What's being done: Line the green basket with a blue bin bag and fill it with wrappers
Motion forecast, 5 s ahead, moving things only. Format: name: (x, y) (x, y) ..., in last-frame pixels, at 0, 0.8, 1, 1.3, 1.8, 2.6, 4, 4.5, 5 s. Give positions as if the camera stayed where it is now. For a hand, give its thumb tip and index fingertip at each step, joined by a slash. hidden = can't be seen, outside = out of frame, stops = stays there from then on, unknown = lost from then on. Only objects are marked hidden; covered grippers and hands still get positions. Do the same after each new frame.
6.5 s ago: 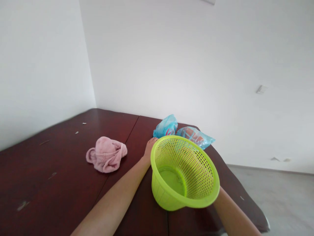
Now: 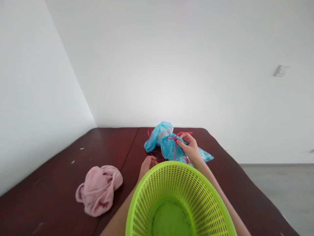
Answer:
blue drawstring bin bag: (181, 149) (182, 154) (180, 154) (180, 153) (176, 150) (175, 155) (174, 150) (169, 150) (175, 148)
left hand: (155, 154)/(158, 161) (172, 147)/(169, 146) (172, 146)/(170, 146) (170, 149)/(167, 150) (162, 139)/(162, 142) (169, 144)/(171, 140) (143, 120)/(139, 131) (127, 116)/(146, 124) (132, 117)/(141, 122)
right hand: (176, 139)/(180, 140) (170, 143)/(171, 146) (171, 142)/(171, 144) (171, 142)/(172, 145) (183, 133)/(185, 138) (170, 144)/(171, 141) (198, 131)/(196, 135) unknown

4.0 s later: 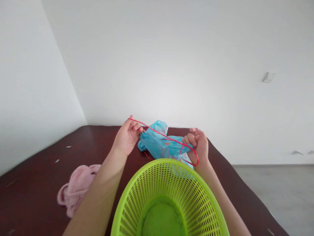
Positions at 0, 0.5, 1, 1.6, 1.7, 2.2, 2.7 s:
left hand: (137, 116)/(132, 128) (120, 111)/(140, 120) (125, 112)/(135, 118) (156, 139)/(148, 138) (157, 148)/(152, 145) (132, 136)/(136, 136) (158, 143)/(161, 144)

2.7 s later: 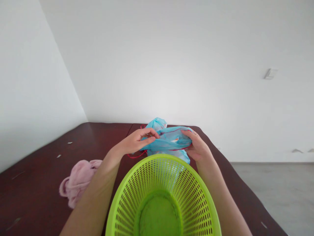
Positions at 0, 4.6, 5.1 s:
blue drawstring bin bag: (168, 142) (173, 129) (175, 129)
right hand: (180, 131)/(184, 132) (192, 131)/(194, 134) (182, 132)/(183, 131)

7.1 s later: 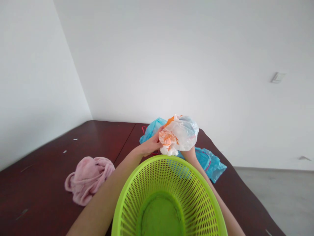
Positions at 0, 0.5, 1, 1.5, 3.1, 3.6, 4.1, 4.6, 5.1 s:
blue drawstring bin bag: (207, 163) (207, 163) (207, 163) (207, 163) (200, 161) (215, 179) (239, 207) (227, 210) outside
white and orange plastic bag: (179, 134) (167, 132) (169, 137) (168, 138) (136, 146) (129, 152) (120, 155) stops
left hand: (169, 145)/(170, 127) (169, 140)/(161, 123) (165, 137)/(165, 130) (166, 144)/(166, 130) (144, 147)/(138, 140) (137, 150)/(134, 139) outside outside outside

